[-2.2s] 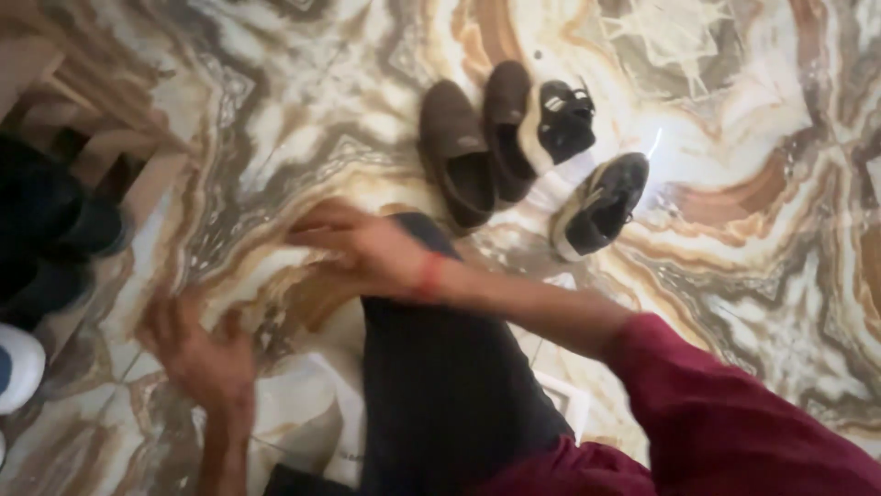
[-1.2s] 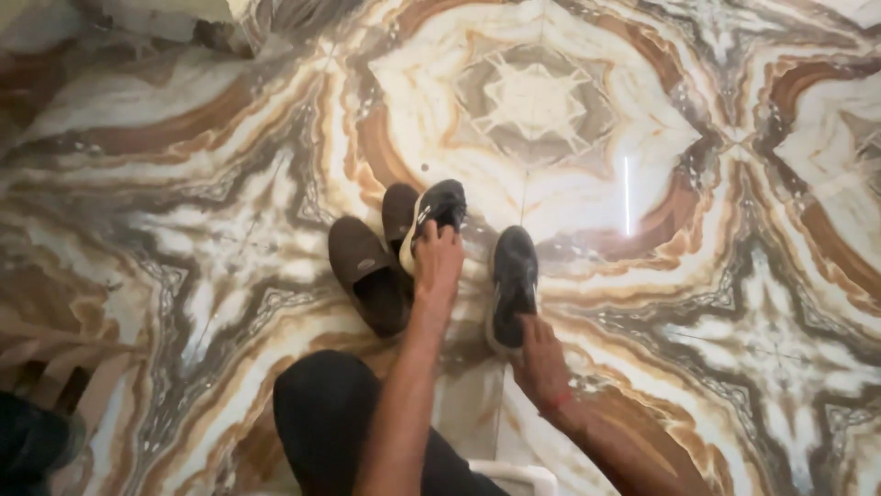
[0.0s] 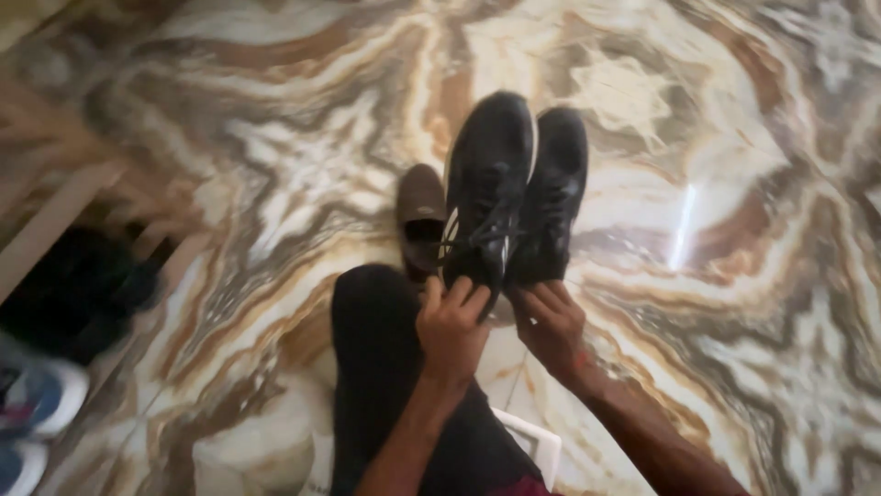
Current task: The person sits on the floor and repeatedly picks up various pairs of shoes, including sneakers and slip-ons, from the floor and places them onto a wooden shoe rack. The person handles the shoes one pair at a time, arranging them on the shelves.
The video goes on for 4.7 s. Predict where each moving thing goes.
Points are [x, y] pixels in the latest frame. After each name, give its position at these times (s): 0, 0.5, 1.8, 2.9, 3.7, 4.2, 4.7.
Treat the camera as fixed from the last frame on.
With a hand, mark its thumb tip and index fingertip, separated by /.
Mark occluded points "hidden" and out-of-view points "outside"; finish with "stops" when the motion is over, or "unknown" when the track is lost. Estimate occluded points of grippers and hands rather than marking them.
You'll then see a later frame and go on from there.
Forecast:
black sneaker with white stripes: [489, 196] [74, 407] outside outside outside hidden hidden
black sneaker with white stripes: [552, 200] [130, 376] [128, 439] outside outside hidden hidden
left hand: [482, 317]/[485, 296] [167, 481]/[151, 462] outside/[189, 488] outside outside outside [386, 296]/[374, 267]
right hand: [517, 291]/[511, 289] [229, 417]/[204, 405] [226, 450]/[194, 463] outside outside outside [445, 243]/[454, 225]

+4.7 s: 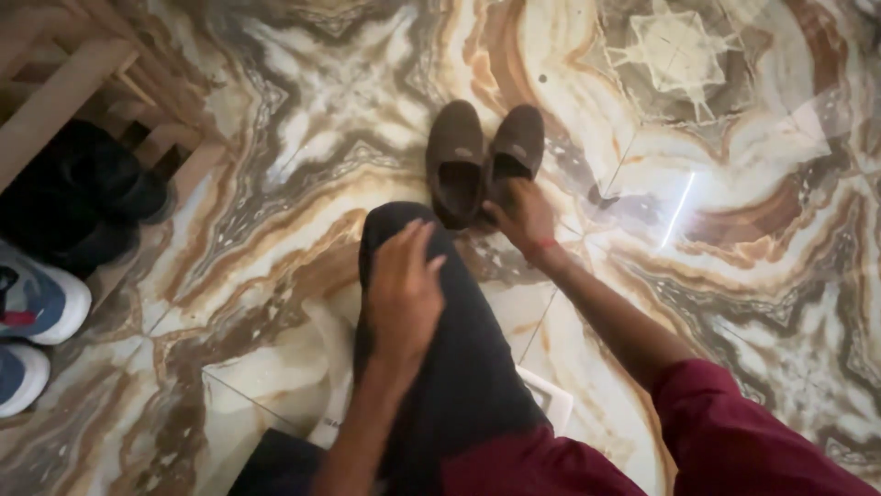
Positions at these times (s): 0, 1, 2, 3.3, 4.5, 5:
brown slip-on shoe: [456, 163] [475, 156] [99, 417] [120, 428] outside outside
brown slip-on shoe: [513, 160] [530, 155] [183, 304] [183, 328] outside outside
left hand: [435, 263]/[426, 231] [492, 211]/[494, 207] [244, 453]/[218, 437] [251, 450]/[236, 429] outside outside
right hand: [488, 203]/[500, 185] [510, 224]/[505, 216] [267, 398]/[247, 394] [281, 390]/[251, 394] outside outside

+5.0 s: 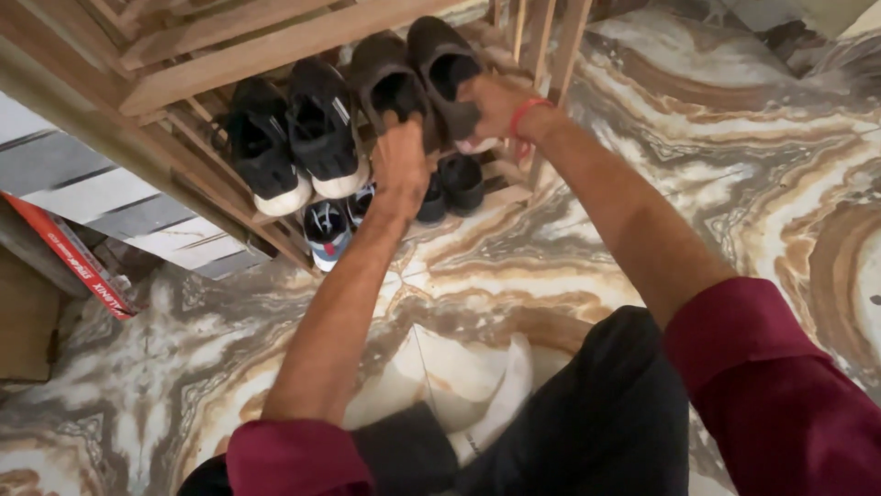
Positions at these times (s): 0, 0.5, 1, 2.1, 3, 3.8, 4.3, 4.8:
black sneaker with white stripes: [266, 145] [266, 145] [266, 145] [266, 114] [606, 284] [838, 424] [810, 398] [810, 398]
black sneaker with white stripes: [328, 130] [328, 130] [328, 130] [322, 102] [694, 327] outside stops
brown slip-on shoe: [449, 79] [448, 79] [471, 76] stops
blue and white sneaker: [326, 234] [326, 234] [326, 234] [326, 234] [326, 234] [326, 234] [326, 234] [336, 196]
blue and white sneaker: [359, 205] [359, 205] [359, 205] [359, 205] [359, 205] [359, 205] [359, 205] [387, 182]
left hand: [425, 159]/[420, 125] [419, 166]/[397, 109] [412, 375]/[400, 346] [287, 168]/[271, 137] [600, 381]/[625, 358] [772, 446]/[781, 423] [362, 287]/[353, 255] [348, 240]/[344, 210]
right hand: [468, 145]/[459, 97] [464, 151]/[447, 99] [478, 297]/[463, 277] [338, 160]/[316, 130] [734, 410]/[773, 401] [851, 431]/[876, 421] [468, 259]/[451, 243] [401, 227]/[380, 195]

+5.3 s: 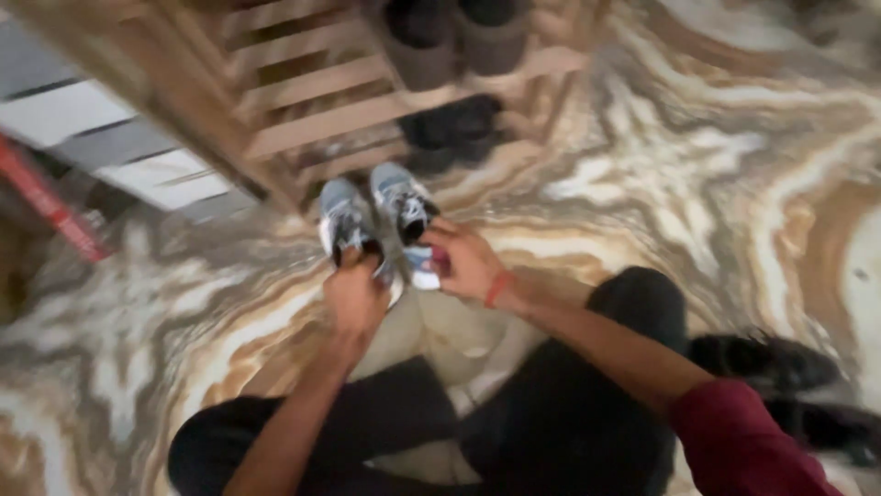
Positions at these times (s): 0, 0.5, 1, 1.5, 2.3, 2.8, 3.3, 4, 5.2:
brown slip-on shoe: [417, 41] [417, 41] [417, 41] [417, 41] [417, 41] [417, 41] [417, 41] [417, 41] [486, 167]
brown slip-on shoe: [493, 32] [493, 32] [493, 32] [493, 32] [493, 32] [493, 32] [493, 32] [493, 32] [544, 125]
blue and white sneaker: [352, 234] [574, 240] [765, 282] [779, 291] stops
blue and white sneaker: [409, 223] [680, 268] [821, 314] [854, 333] stops
all-black shoe: [428, 139] [428, 139] [428, 139] [428, 139] [438, 143] [569, 194] outside outside outside
all-black shoe: [474, 128] [474, 128] [474, 128] [474, 128] [485, 140] [632, 209] outside outside outside
left hand: [377, 282]/[377, 264] [652, 300]/[658, 277] [762, 347]/[776, 330] [474, 236]/[486, 216] [458, 197]/[461, 176] [548, 289]/[564, 262] [827, 437]/outside [675, 343]/[686, 313] [514, 233]/[509, 194]
right hand: [427, 264]/[416, 241] [772, 319]/[805, 292] [854, 334]/[872, 320] [583, 206]/[575, 193] [491, 196]/[489, 185] [571, 299]/[589, 264] outside [787, 338]/[790, 327] [547, 211]/[538, 158]

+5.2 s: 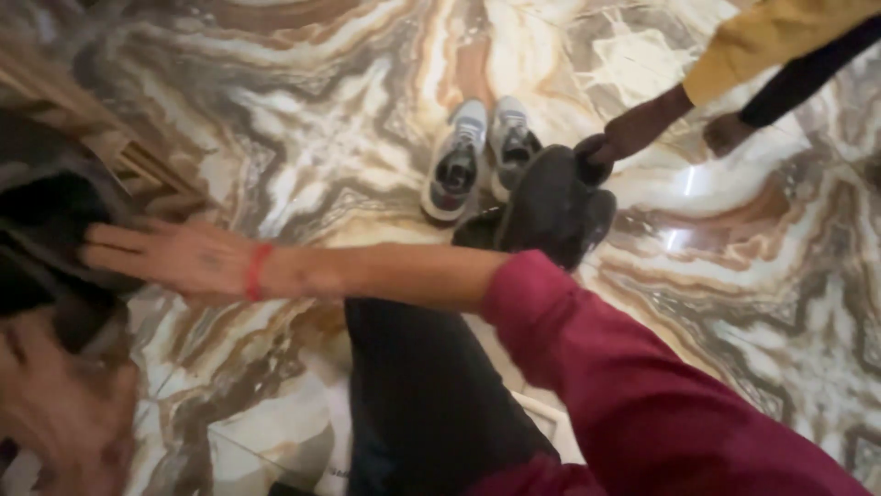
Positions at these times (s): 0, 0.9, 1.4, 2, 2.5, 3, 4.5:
brown slip-on shoe: [48, 303] [410, 148] [385, 163] stops
brown slip-on shoe: [66, 214] [535, 129] [548, 118] stops
blue and white sneaker: [456, 161] [456, 161] [456, 161] [456, 161] [456, 161] [456, 161] [408, 103]
blue and white sneaker: [513, 145] [513, 145] [513, 145] [513, 145] [513, 145] [513, 145] [472, 75]
left hand: [123, 345]/[58, 327] [451, 208]/[449, 157] [449, 230]/[448, 196] [421, 357]/[406, 348] [392, 379]/[369, 376] [409, 353]/[403, 326] [434, 175]/[439, 163]
right hand: [176, 274]/[89, 250] [552, 175]/[575, 130] [467, 260]/[460, 236] [464, 282]/[461, 275] [476, 286]/[473, 280] [514, 231]/[516, 209] [477, 158]/[469, 145]

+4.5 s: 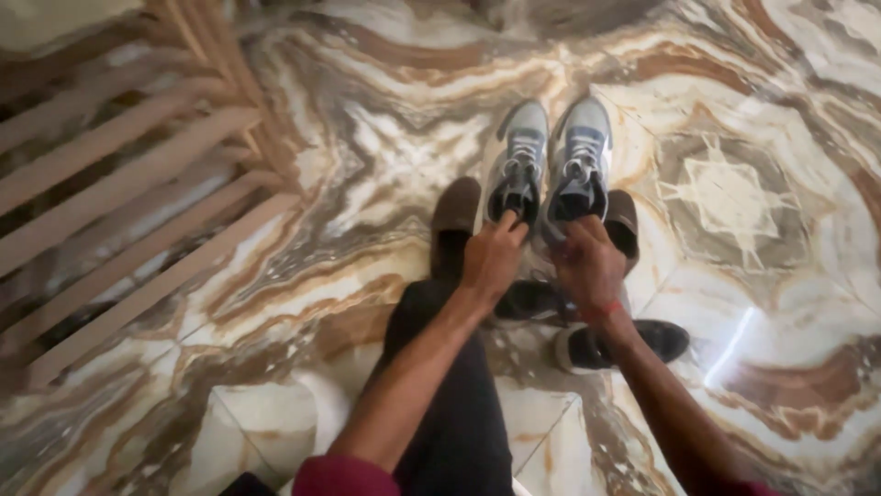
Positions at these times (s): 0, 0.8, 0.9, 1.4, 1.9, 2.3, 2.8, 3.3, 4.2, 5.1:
black sneaker with white stripes: [533, 300] [533, 300] [533, 300] [533, 300] [533, 300] [533, 300] [533, 300] [533, 300] [542, 295] [230, 252]
black sneaker with white stripes: [624, 344] [624, 344] [624, 344] [624, 344] [624, 344] [624, 344] [624, 344] [631, 338] [585, 339] [351, 213]
blue and white sneaker: [515, 172] [173, 304] [143, 317] [68, 290] [61, 276] [70, 278] [78, 306] stops
blue and white sneaker: [580, 169] [229, 260] [201, 268] [135, 245] [131, 236] [137, 241] [134, 260] stops
left hand: [514, 240]/[522, 232] [233, 374]/[219, 347] [197, 377]/[189, 357] [103, 334]/[97, 313] [85, 303]/[80, 290] [77, 317]/[63, 284] [238, 335]/[225, 311] [504, 299]/[517, 272] [533, 332]/[533, 336] [286, 317]/[281, 290]
right hand: [560, 240]/[558, 227] [232, 344]/[221, 325] [206, 349]/[191, 332] [128, 289]/[107, 281] [114, 263]/[88, 257] [144, 288]/[85, 250] [341, 298]/[328, 269] [572, 326]/[590, 309] [544, 376]/[551, 361] [311, 292]/[311, 262]

